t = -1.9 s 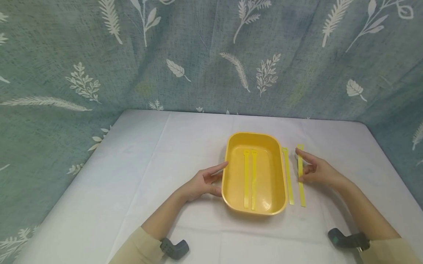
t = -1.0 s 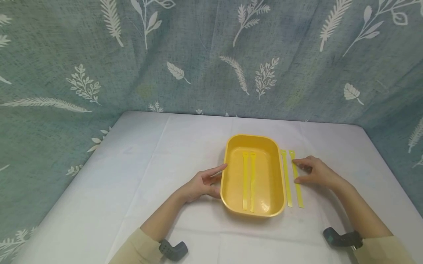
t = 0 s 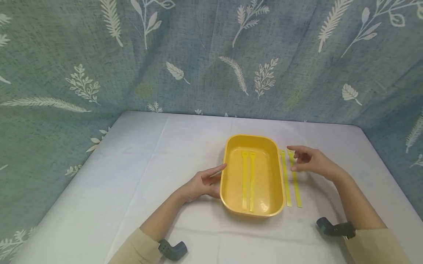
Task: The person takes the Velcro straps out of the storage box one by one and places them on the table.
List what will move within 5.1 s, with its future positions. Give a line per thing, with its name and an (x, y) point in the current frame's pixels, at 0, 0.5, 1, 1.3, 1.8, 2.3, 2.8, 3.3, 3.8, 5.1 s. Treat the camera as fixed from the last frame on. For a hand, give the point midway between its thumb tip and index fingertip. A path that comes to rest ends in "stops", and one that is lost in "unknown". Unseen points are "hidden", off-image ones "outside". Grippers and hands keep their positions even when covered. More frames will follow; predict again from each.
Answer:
yellow Velcro strap: (245, 180) (245, 180) (245, 180) (245, 180) (245, 180) (245, 180) (245, 180) (241, 180) (237, 176) (242, 161)
right hand: (281, 158) (272, 150) (253, 146) (243, 146) (235, 150) (234, 157) (234, 160) (230, 161) (227, 156) (231, 144)

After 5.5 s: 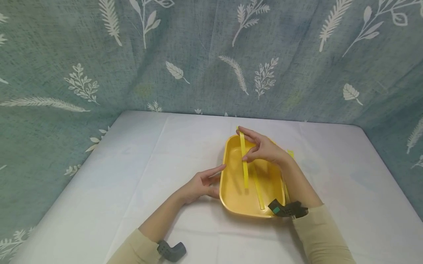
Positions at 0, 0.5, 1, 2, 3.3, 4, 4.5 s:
yellow Velcro strap: (245, 158) (255, 154) (268, 153) (305, 170) (305, 181) stops
right hand: (233, 143) (243, 137) (258, 136) (293, 152) (292, 166) (291, 172) (284, 162)

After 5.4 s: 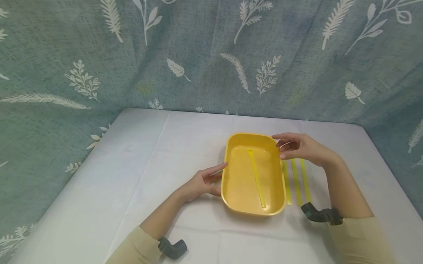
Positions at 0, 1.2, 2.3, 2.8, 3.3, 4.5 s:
yellow Velcro strap: (257, 178) (257, 179) (246, 178) (248, 171) (249, 169) (256, 161)
right hand: (268, 148) (240, 153) (233, 158) (231, 149) (230, 150) (240, 143)

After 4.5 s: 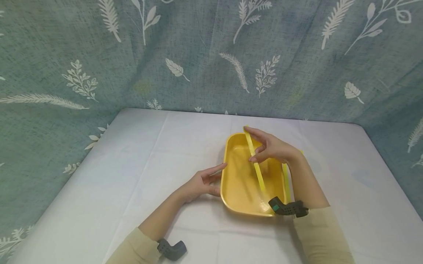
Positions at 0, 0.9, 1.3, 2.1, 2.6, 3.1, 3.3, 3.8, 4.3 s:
yellow Velcro strap: (255, 161) (284, 158) (302, 156) (324, 176) (320, 178) (317, 180) stops
right hand: (239, 143) (271, 139) (290, 139) (311, 158) (306, 162) (305, 164) (306, 165) (304, 166) (302, 173)

